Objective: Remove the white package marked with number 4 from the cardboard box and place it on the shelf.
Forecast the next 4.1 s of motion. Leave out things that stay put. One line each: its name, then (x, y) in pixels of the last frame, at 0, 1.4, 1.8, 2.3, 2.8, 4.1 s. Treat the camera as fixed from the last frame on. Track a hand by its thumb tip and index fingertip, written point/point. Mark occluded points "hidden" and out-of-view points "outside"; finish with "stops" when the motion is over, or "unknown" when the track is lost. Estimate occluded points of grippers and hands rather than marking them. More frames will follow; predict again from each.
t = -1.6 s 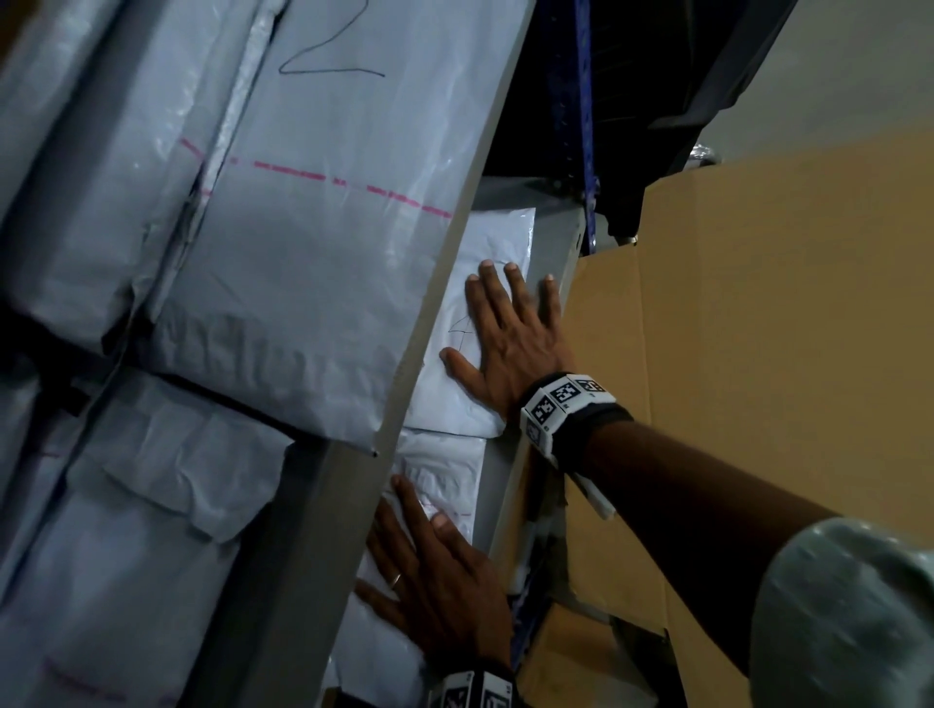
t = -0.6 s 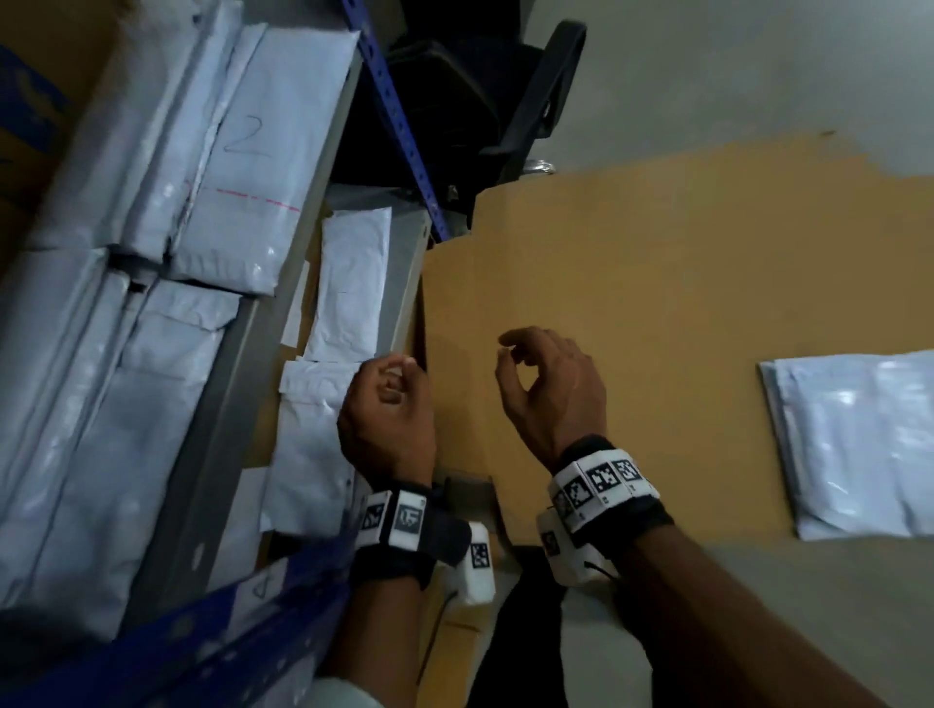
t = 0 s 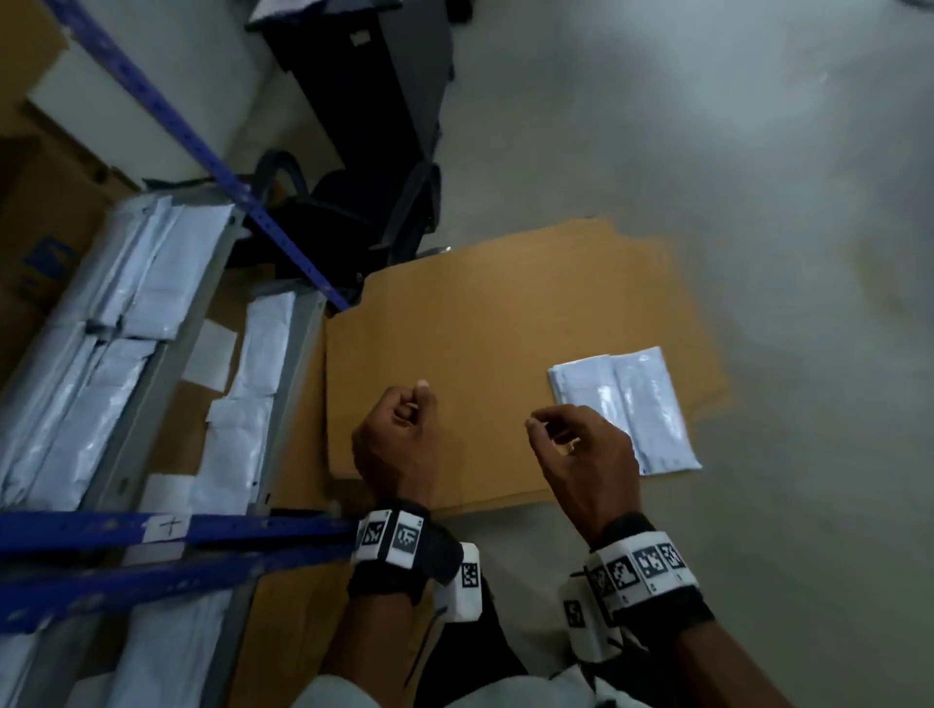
white package with red dashed line: (588, 397) (588, 397) (595, 410) (573, 401) (574, 406) (544, 291)
glossy white package marked 4: (654, 409) (654, 409) (651, 409) (662, 387) (661, 391) (684, 270)
left hand: (421, 383)/(426, 414) (607, 407)/(570, 399) (578, 412)/(576, 416) (591, 404)/(542, 401) (599, 425)/(556, 421) (605, 324)/(510, 310)
right hand: (533, 421)/(535, 422) (689, 409)/(685, 402) (682, 416)/(683, 410) (655, 410)/(688, 380) (656, 429)/(679, 385) (659, 344)/(725, 262)

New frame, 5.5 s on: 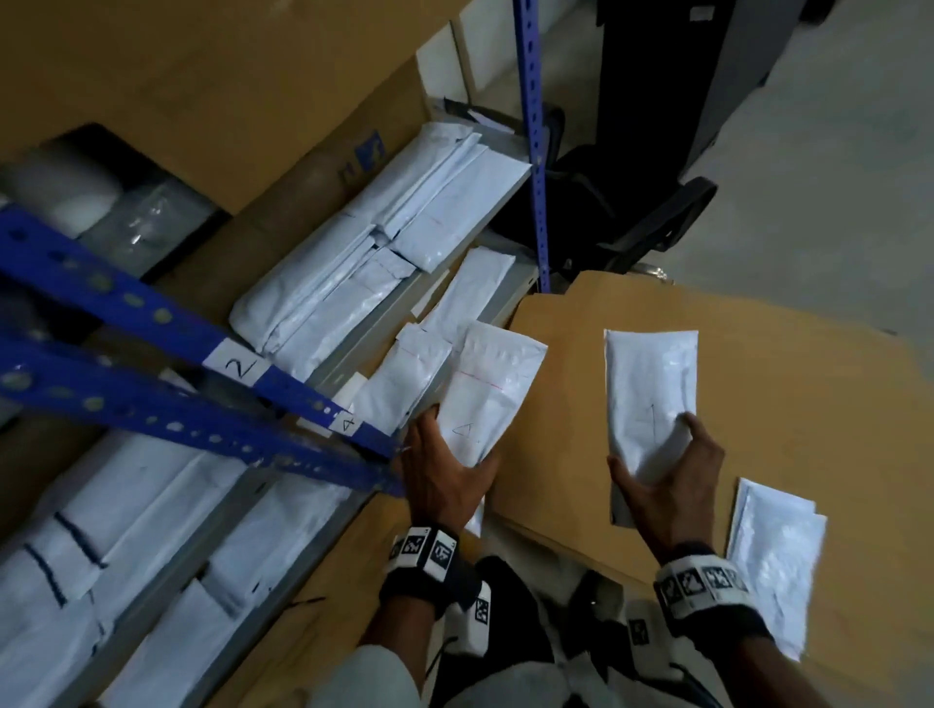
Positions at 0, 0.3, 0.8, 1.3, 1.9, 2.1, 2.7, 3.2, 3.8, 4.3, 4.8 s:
white package with red dashed line: (483, 401) (469, 350) (421, 357) (410, 368) (403, 378) stops
glossy white package marked 4: (651, 412) (610, 404) (540, 343) (480, 283) (471, 284) (470, 286) stops
left hand: (505, 448)/(441, 409) (481, 383)/(437, 336) (421, 385)/(394, 343) (442, 384)/(411, 348) (417, 397)/(403, 367) (424, 378)/(404, 359) (418, 370)/(400, 355) (417, 370)/(400, 353) (417, 367)/(400, 349) (467, 354)/(468, 348) (589, 413)/(599, 410)
right hand: (615, 464)/(686, 418) (577, 440)/(640, 408) (517, 366)/(547, 343) (471, 296)/(491, 277) (448, 293)/(488, 275) (465, 286)/(491, 279) (443, 296)/(468, 268) (441, 290)/(468, 261) (442, 292)/(467, 265) (529, 358)/(528, 357) (684, 502)/(679, 496)

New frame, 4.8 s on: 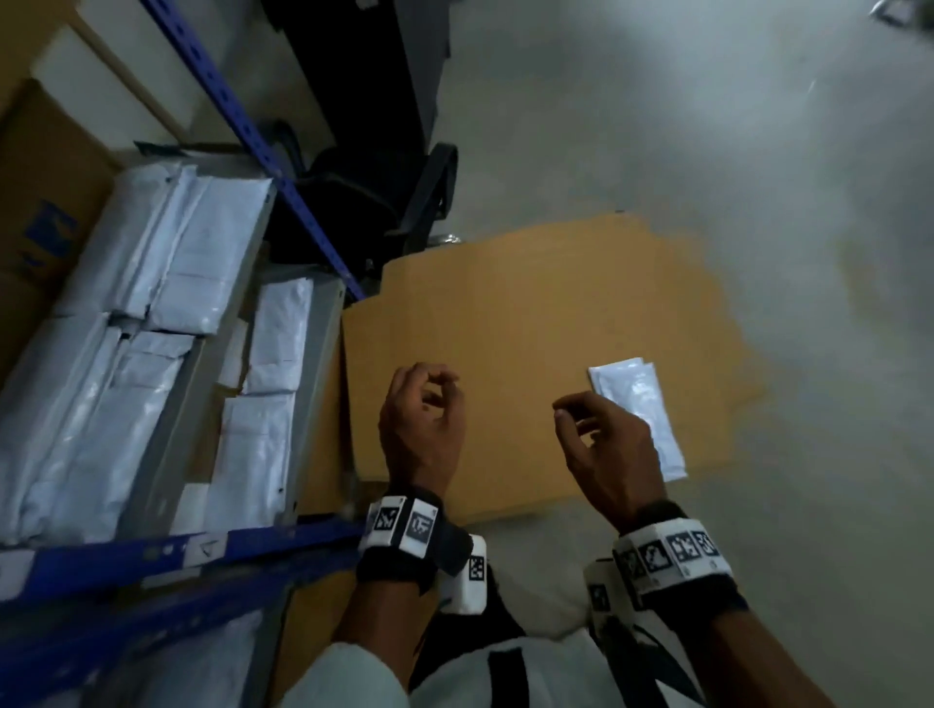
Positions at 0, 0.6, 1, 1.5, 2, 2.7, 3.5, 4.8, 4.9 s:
wrinkled white package marked 4: (644, 418) (644, 418) (644, 418) (644, 418) (644, 418) (665, 393) (679, 380) (781, 292) (782, 278)
smooth white package marked 4: hidden hidden hidden hidden hidden (615, 387) (601, 414) (683, 301) (670, 290)
left hand: (449, 385)/(456, 378) (653, 434)/(666, 429) (665, 387)/(676, 380) (663, 349)/(672, 340) (640, 388)/(630, 385) (605, 397)/(603, 401) (640, 433)/(572, 425) (689, 334)/(668, 308) (679, 327)/(658, 297)
right hand: (561, 414)/(555, 411) (819, 456)/(817, 455) (822, 438)/(823, 427) (784, 367)/(782, 353) (717, 387)/(712, 384) (696, 397)/(701, 399) (669, 414)/(701, 377) (774, 341)/(822, 272) (774, 332)/(829, 254)

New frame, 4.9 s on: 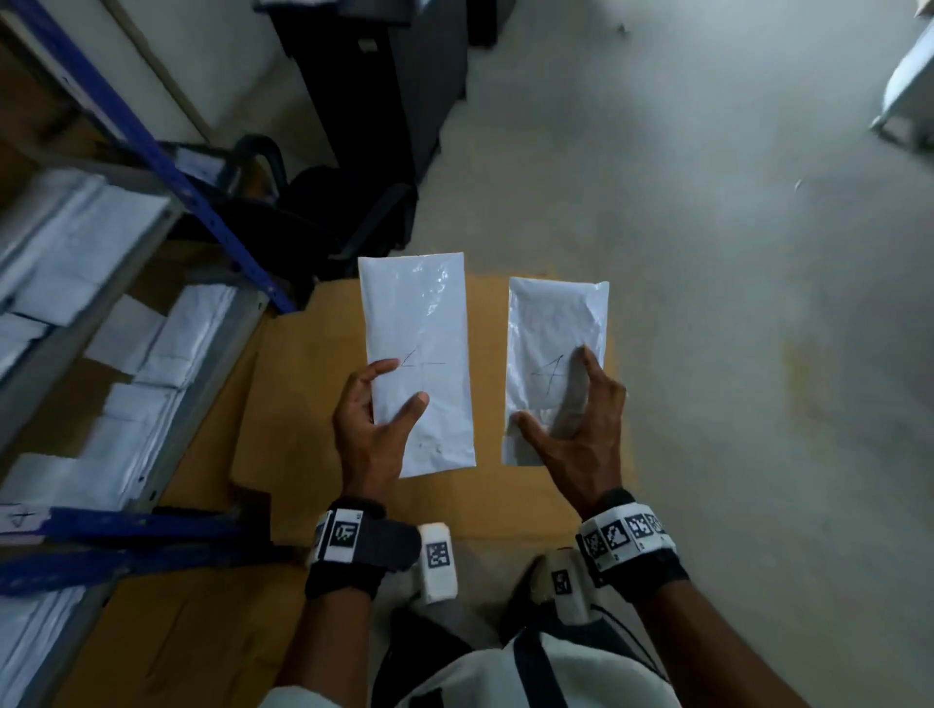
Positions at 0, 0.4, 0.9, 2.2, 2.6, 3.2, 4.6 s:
wrinkled white package marked 4: (555, 369) (420, 394) (311, 414) (222, 358) (186, 320) (186, 332) (181, 333)
smooth white package marked 4: (417, 363) (233, 440) (124, 470) hidden (126, 416) (125, 428) (119, 436)
left hand: (425, 397)/(399, 368) (251, 470)/(211, 436) (147, 496)/(109, 469) unknown
right hand: (522, 417)/(584, 356) (379, 452)/(447, 378) (285, 474)/(334, 397) (240, 362)/(243, 347) (189, 322)/(204, 306) (158, 340)/(173, 310) (158, 338)/(185, 309)

